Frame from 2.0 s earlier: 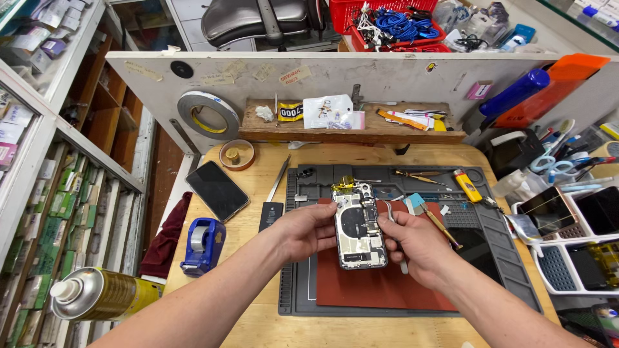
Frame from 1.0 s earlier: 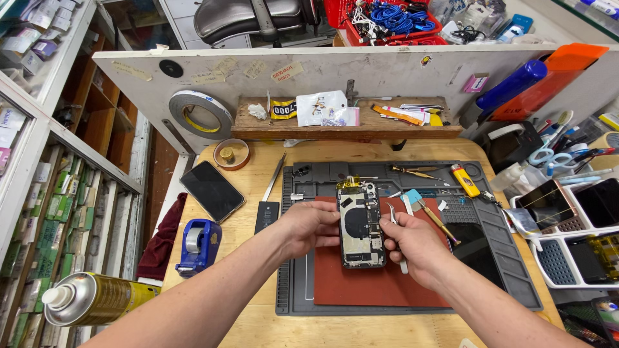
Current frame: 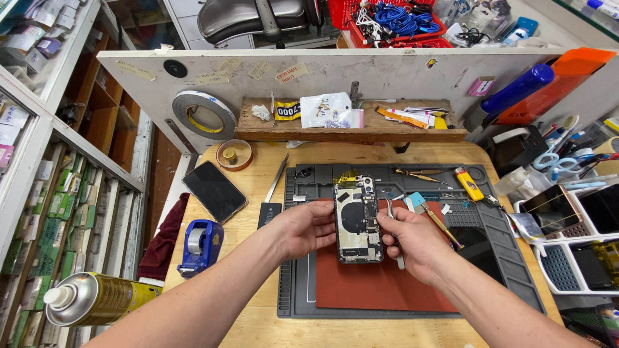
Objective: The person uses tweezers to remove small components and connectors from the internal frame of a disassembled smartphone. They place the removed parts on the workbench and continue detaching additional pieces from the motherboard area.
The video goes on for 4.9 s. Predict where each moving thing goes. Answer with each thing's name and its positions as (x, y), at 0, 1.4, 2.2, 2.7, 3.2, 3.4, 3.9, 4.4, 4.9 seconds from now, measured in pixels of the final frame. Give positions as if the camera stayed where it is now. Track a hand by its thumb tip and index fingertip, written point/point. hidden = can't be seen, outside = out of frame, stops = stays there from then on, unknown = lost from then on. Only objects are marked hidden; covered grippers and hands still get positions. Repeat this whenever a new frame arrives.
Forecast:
left hand: (332, 204)/(338, 204) (327, 206)/(333, 206) (329, 204)/(334, 202) (327, 203)/(331, 202) (326, 203)/(332, 203) (326, 204)/(332, 203) (332, 206)/(344, 201) (340, 211)/(348, 209) (339, 217)/(345, 213)

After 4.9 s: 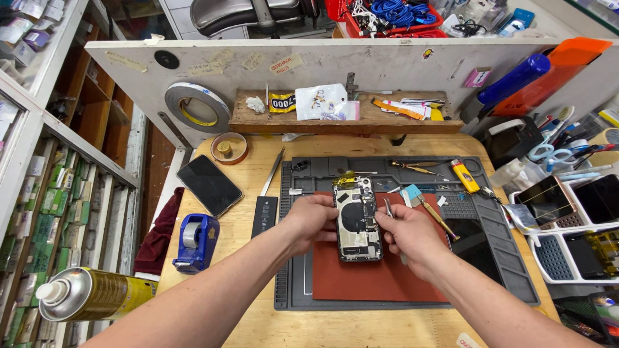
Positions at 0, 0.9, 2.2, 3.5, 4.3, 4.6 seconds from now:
curved metal tweezers: (394, 224) (360, 215) (358, 215) (361, 212) (367, 198) (357, 222)
left hand: (337, 210)/(342, 206) (338, 212)/(334, 216) (337, 215)/(332, 218) (339, 216)/(334, 219) (341, 193)/(342, 195) (322, 207)/(325, 208)
right hand: (377, 215)/(376, 219) (355, 221)/(351, 208) (353, 222)/(352, 212) (358, 214)/(355, 209) (359, 200)/(355, 192) (349, 227)/(345, 217)

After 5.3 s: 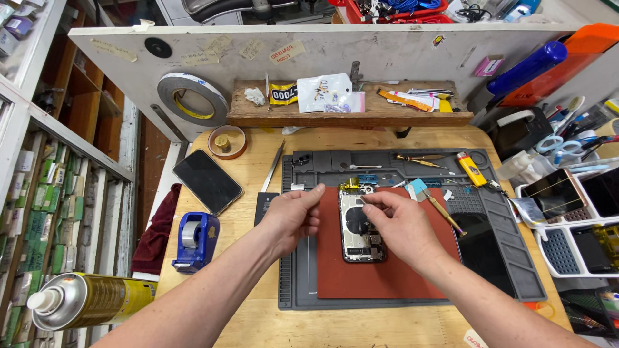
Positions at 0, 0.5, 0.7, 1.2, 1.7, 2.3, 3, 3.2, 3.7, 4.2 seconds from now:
curved metal tweezers: (377, 205) (396, 208) (401, 210) (405, 201) (395, 192) (390, 189) (401, 214) (407, 230) (410, 226) (403, 225)
left hand: (322, 189)/(313, 206) (319, 160)/(321, 157) (318, 158)/(316, 160) (341, 167)/(341, 160) (376, 181)/(374, 183) (370, 183)/(363, 190) (337, 171)/(330, 180) (328, 152)/(320, 158) (335, 154)/(325, 152) (341, 211)/(340, 216)
right hand: (366, 209)/(364, 199) (389, 208)/(384, 203) (392, 212)/(389, 206) (393, 198)/(391, 196) (377, 197)/(371, 189) (374, 195)/(372, 183) (379, 204)/(375, 198) (389, 217)/(384, 212) (398, 217)/(392, 227) (391, 220)/(386, 234)

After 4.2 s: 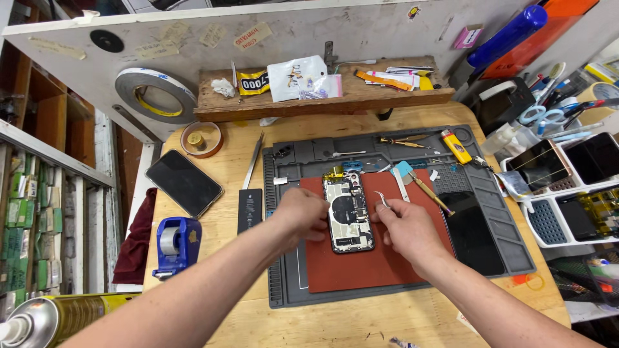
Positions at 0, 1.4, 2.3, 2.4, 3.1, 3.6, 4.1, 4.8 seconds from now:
curved metal tweezers: (389, 211) (364, 186) (371, 191) (372, 193) (369, 197) stops
right hand: (377, 206)/(373, 221) (362, 192)/(361, 180) (369, 196)/(367, 187) (370, 198)/(367, 190) (367, 201)/(363, 194) stops

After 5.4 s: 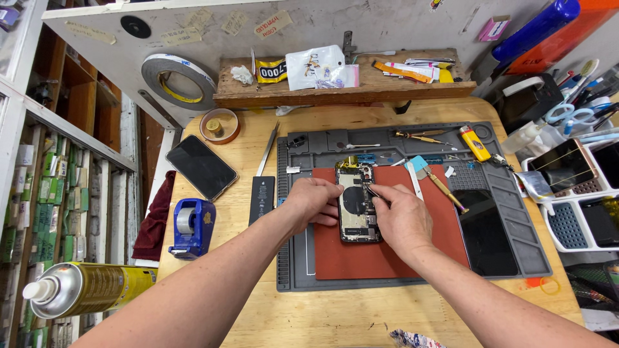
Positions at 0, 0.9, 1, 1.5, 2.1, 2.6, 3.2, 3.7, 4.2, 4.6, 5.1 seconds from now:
curved metal tweezers: (378, 195) (381, 172) (380, 172) (376, 168) (383, 170) (389, 168) (382, 174) (371, 180) (371, 179) (373, 177) (380, 171)
left hand: (341, 187)/(340, 194) (343, 187)/(341, 193) (342, 187)/(341, 194) (341, 186)/(341, 193) (341, 187)/(341, 194) (343, 188)/(342, 196) (348, 174)/(338, 155) (333, 160)/(334, 161) (322, 160)/(318, 143) (327, 166)/(328, 152) (346, 161)/(344, 158)
right hand: (376, 200)/(372, 189) (373, 186)/(374, 178) (372, 185)/(374, 178) (372, 174)/(376, 170) (373, 177)/(377, 173) (375, 165)/(378, 165) (377, 177)/(379, 172) (365, 186)/(368, 177) (368, 184)/(369, 178) (371, 181)/(369, 172) (377, 175)/(376, 166)

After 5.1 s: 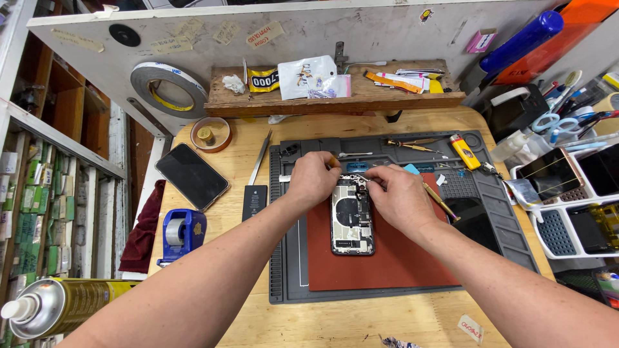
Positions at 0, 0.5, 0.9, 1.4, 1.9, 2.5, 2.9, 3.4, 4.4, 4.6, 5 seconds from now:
curved metal tweezers: (371, 180) (356, 185) (356, 184) (359, 185) (375, 191) (375, 188) (376, 187) (388, 191) stops
left hand: (338, 170)/(336, 167) (328, 179)/(331, 175) (327, 182)/(331, 175) (335, 181)/(331, 176) (330, 180)/(331, 175) (333, 186)/(335, 177) (334, 187)/(334, 181) (338, 188)/(333, 185) stops
right hand: (369, 184)/(368, 175) (359, 189)/(357, 183) (358, 187)/(357, 184) (358, 188)/(358, 181) (360, 182)/(358, 175) (358, 180)/(354, 178) (363, 178)/(358, 176) (380, 190)/(379, 196) stops

